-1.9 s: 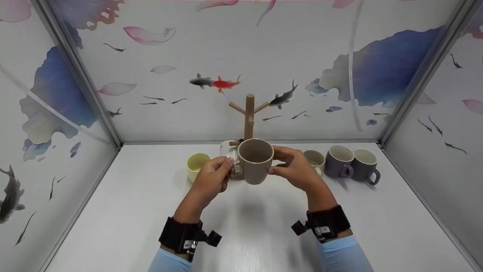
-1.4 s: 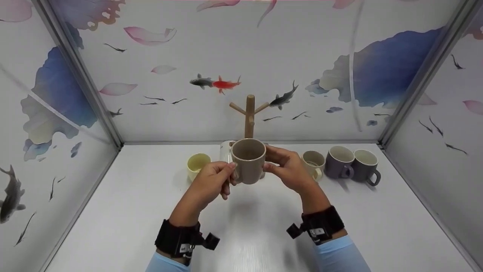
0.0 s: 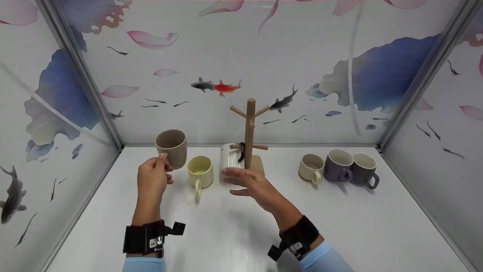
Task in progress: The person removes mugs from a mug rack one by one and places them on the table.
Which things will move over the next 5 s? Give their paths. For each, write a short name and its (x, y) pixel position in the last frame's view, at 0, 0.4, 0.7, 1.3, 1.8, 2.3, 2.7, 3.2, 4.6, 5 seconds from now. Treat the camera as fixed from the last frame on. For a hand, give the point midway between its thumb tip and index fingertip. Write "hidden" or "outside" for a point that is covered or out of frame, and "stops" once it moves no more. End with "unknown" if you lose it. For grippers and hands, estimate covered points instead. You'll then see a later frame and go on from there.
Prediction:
taupe brown mug: (172, 149) (167, 160) (169, 166) (173, 169) stops
left hand: (172, 160) (167, 168) (168, 174) (172, 180) (171, 183) (172, 183) (167, 177) (211, 168) (227, 168) (227, 168)
right hand: (235, 170) (234, 171) (232, 174) (231, 175) (230, 178) (230, 178) (232, 178) (246, 171) (249, 163) (245, 165)

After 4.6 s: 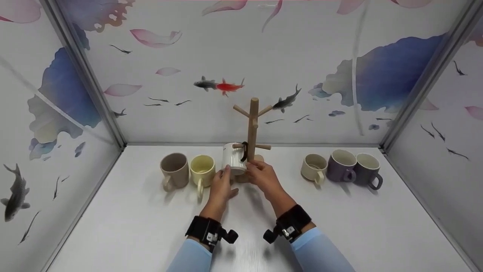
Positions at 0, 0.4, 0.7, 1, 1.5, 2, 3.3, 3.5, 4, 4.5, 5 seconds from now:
white mug with black rim and handle: (234, 159) (233, 158) (234, 158) (234, 159) (234, 158) (231, 157) (233, 167) (235, 168) (250, 164) (259, 157) (258, 155)
left hand: (229, 168) (229, 167) (231, 167) (234, 169) (234, 168) (234, 169) (235, 179) (237, 180) (246, 178) (250, 168) (248, 162)
right hand: (251, 163) (247, 164) (246, 164) (248, 163) (248, 161) (248, 159) (247, 166) (249, 168) (257, 172) (265, 162) (263, 159)

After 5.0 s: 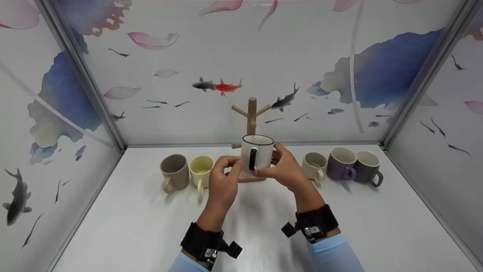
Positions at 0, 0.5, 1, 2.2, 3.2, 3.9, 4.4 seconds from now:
white mug with black rim and handle: (257, 154) (256, 152) (250, 154) (207, 145) (134, 160) (144, 173) hidden
left hand: (247, 162) (251, 163) (250, 165) (204, 156) (139, 169) (146, 180) unknown
right hand: (262, 159) (262, 157) (254, 158) (256, 152) (244, 158) (240, 163) unknown

